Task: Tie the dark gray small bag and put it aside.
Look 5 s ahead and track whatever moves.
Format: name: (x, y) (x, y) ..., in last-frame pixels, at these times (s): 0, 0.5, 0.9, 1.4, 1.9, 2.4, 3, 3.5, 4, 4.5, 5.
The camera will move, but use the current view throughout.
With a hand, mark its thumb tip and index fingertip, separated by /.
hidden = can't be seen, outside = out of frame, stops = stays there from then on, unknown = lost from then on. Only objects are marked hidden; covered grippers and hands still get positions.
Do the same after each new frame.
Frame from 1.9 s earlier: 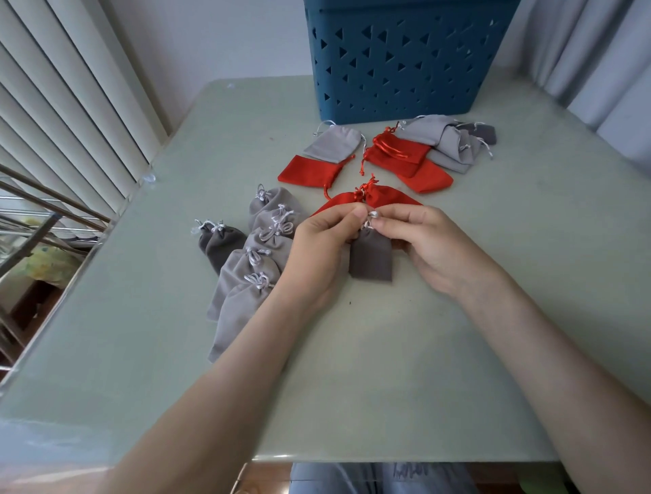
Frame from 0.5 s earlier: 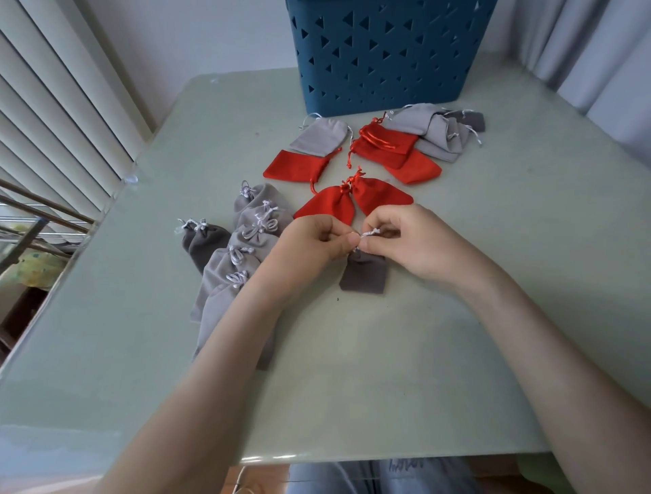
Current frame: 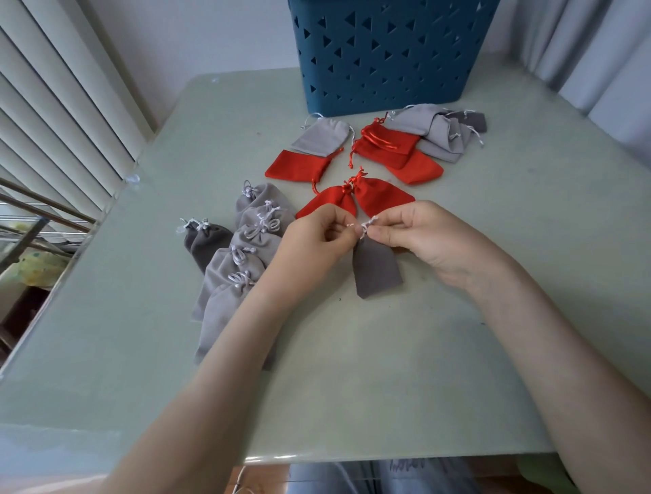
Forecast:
small dark gray drawstring bag: (375, 268) (372, 268) (371, 273) (386, 262) (382, 245) (380, 245) (391, 228) (386, 252) (391, 252) (390, 263) (394, 260)
left hand: (360, 227)/(357, 233) (361, 223)/(359, 230) (361, 234)/(360, 239) (360, 226)/(352, 233) (347, 212)/(344, 219) (350, 210)/(351, 214) (349, 207)/(345, 216) (364, 208)/(359, 223) (372, 211)/(362, 225) (364, 228)/(364, 237) (365, 232)/(367, 238)
right hand: (364, 234)/(358, 237) (361, 235)/(355, 238) (364, 240)/(359, 241) (363, 228)/(363, 235) (366, 205)/(360, 215) (365, 213)/(361, 213) (373, 188)/(363, 196) (361, 227)/(361, 227) (366, 227)/(367, 228) (366, 239)/(367, 234) (368, 238)/(368, 232)

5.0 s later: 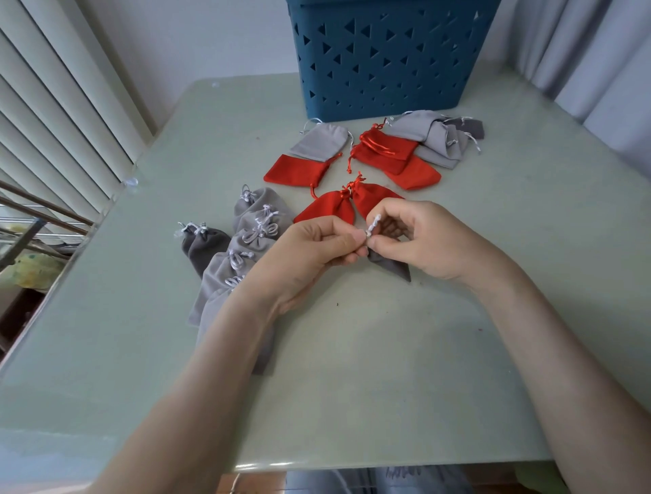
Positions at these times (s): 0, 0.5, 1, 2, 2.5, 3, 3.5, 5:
small dark gray drawstring bag: (392, 265) (395, 263) (399, 267) (395, 263) (387, 259) (378, 250) (386, 252) (398, 234)
left hand: (363, 237)/(364, 243) (370, 241)/(368, 245) (366, 244)/(363, 246) (368, 241)/(363, 249) (351, 222)/(348, 228) (349, 214)/(352, 217) (350, 210)/(351, 219) (371, 216)/(364, 230)
right hand: (366, 243)/(366, 237) (368, 240)/(367, 241) (366, 243)/(366, 245) (365, 237)/(361, 244) (363, 234)/(358, 229) (363, 218)/(359, 216) (368, 213)/(361, 208) (362, 220)/(371, 205)

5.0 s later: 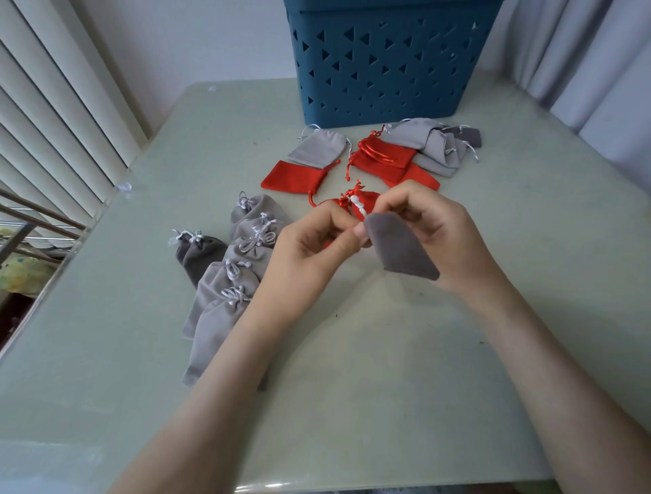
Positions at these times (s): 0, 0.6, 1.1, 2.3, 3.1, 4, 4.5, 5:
small dark gray drawstring bag: (400, 247) (360, 249) (358, 252) (360, 262) (357, 262) (360, 280) (361, 282) (366, 273)
left hand: (372, 227)/(365, 242) (342, 210)/(341, 220) (342, 210)/(345, 220) (367, 228)/(354, 218) (356, 220)/(360, 181) (350, 213)/(349, 245) (357, 220)/(353, 240) (362, 230)/(375, 236)
right hand: (363, 231)/(372, 217) (402, 195)/(398, 196) (371, 220)/(356, 192) (371, 222)/(363, 203) (360, 237)/(354, 219) (346, 244)/(345, 249) (350, 234)/(362, 224) (360, 221)/(365, 217)

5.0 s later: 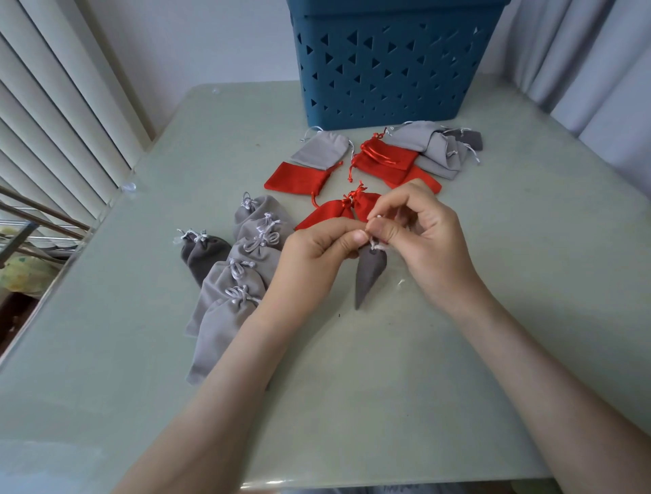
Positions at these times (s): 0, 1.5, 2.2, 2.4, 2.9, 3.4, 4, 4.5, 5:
small dark gray drawstring bag: (369, 273) (349, 271) (358, 285) (359, 282) (361, 277) (355, 272) (378, 258) (372, 271) (369, 275)
left hand: (366, 231)/(379, 237) (349, 222)/(356, 221) (365, 234)/(367, 238) (356, 224)/(357, 246) (358, 224)/(367, 229) (354, 217)/(367, 221) (363, 215)/(372, 215) (358, 222)/(365, 221) (360, 234)/(365, 240)
right hand: (364, 221)/(369, 218) (362, 230)/(356, 223) (360, 233)/(362, 230) (357, 234)/(366, 235) (354, 238)/(352, 232) (358, 229)/(361, 238) (368, 234)/(350, 223) (372, 232)/(361, 236) (370, 237)/(368, 237)

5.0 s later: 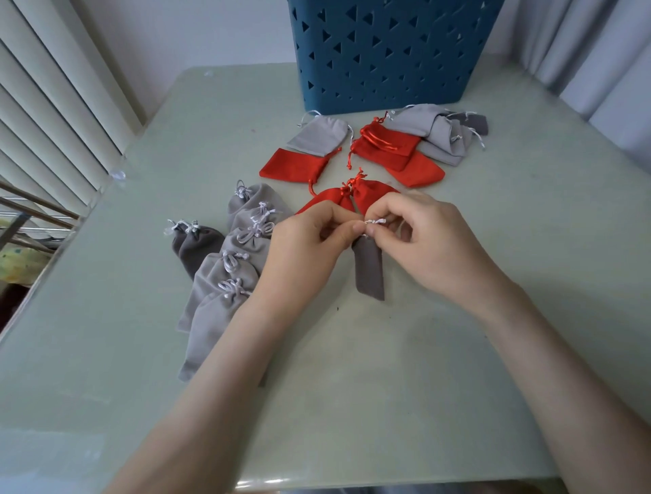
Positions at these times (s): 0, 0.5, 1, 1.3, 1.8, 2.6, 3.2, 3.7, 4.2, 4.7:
small dark gray drawstring bag: (368, 267) (373, 263) (372, 258) (372, 254) (379, 254) (375, 253) (375, 254) (368, 255) (357, 256) (363, 258)
left hand: (360, 224)/(364, 230) (353, 225)/(357, 226) (356, 216)/(361, 212) (352, 211)/(357, 209) (356, 212)/(362, 208) (350, 211)/(349, 206) (350, 210)/(349, 209) (346, 209)/(347, 208) (346, 197)/(336, 199) (331, 213)/(332, 220)
right hand: (370, 227)/(368, 227) (369, 218)/(362, 226) (365, 218)/(356, 214) (366, 212)/(363, 213) (365, 213)/(358, 206) (363, 209)/(359, 208) (367, 212)/(360, 214) (362, 215)/(355, 214) (364, 216)/(360, 213) (358, 215)/(363, 220)

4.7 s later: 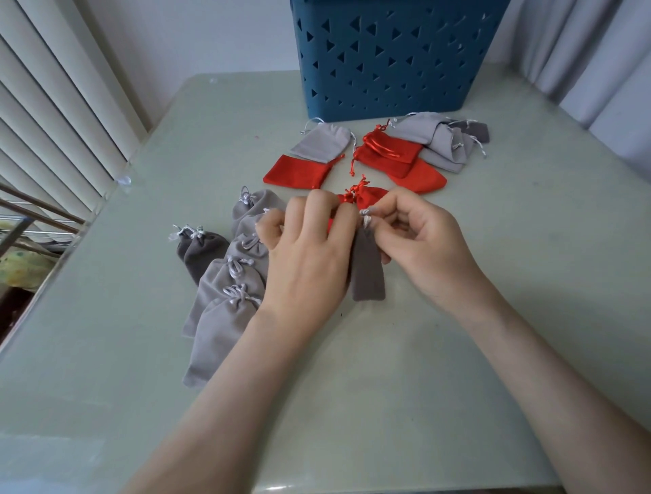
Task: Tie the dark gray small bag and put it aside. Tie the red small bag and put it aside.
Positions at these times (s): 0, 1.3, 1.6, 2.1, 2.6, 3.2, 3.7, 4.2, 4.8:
small dark gray drawstring bag: (367, 265) (198, 266) (178, 278) (145, 297) stops
red drawstring bag: (422, 178) (422, 178) (422, 178) (422, 178) (418, 186) (462, 203) (466, 188) (390, 267) (386, 266)
stack of red drawstring bags: (389, 153) (389, 153) (389, 153) (389, 153) (389, 153) (437, 163) (393, 156) stops
left hand: (335, 220)/(336, 226) (196, 227)/(169, 247) (222, 211)/(170, 184) (349, 195)/(345, 182) (373, 219)/(363, 201) (434, 161)/(437, 205) (407, 150)/(419, 195) (360, 208)/(382, 221) (346, 205)/(372, 220)
right hand: (362, 222)/(367, 227) (266, 239)/(249, 229) (304, 239)/(291, 226) (404, 198)/(400, 183) (422, 186)/(431, 189) (472, 217)/(459, 152) (473, 202)/(473, 150) (383, 202)/(379, 210) (387, 207)/(382, 189)

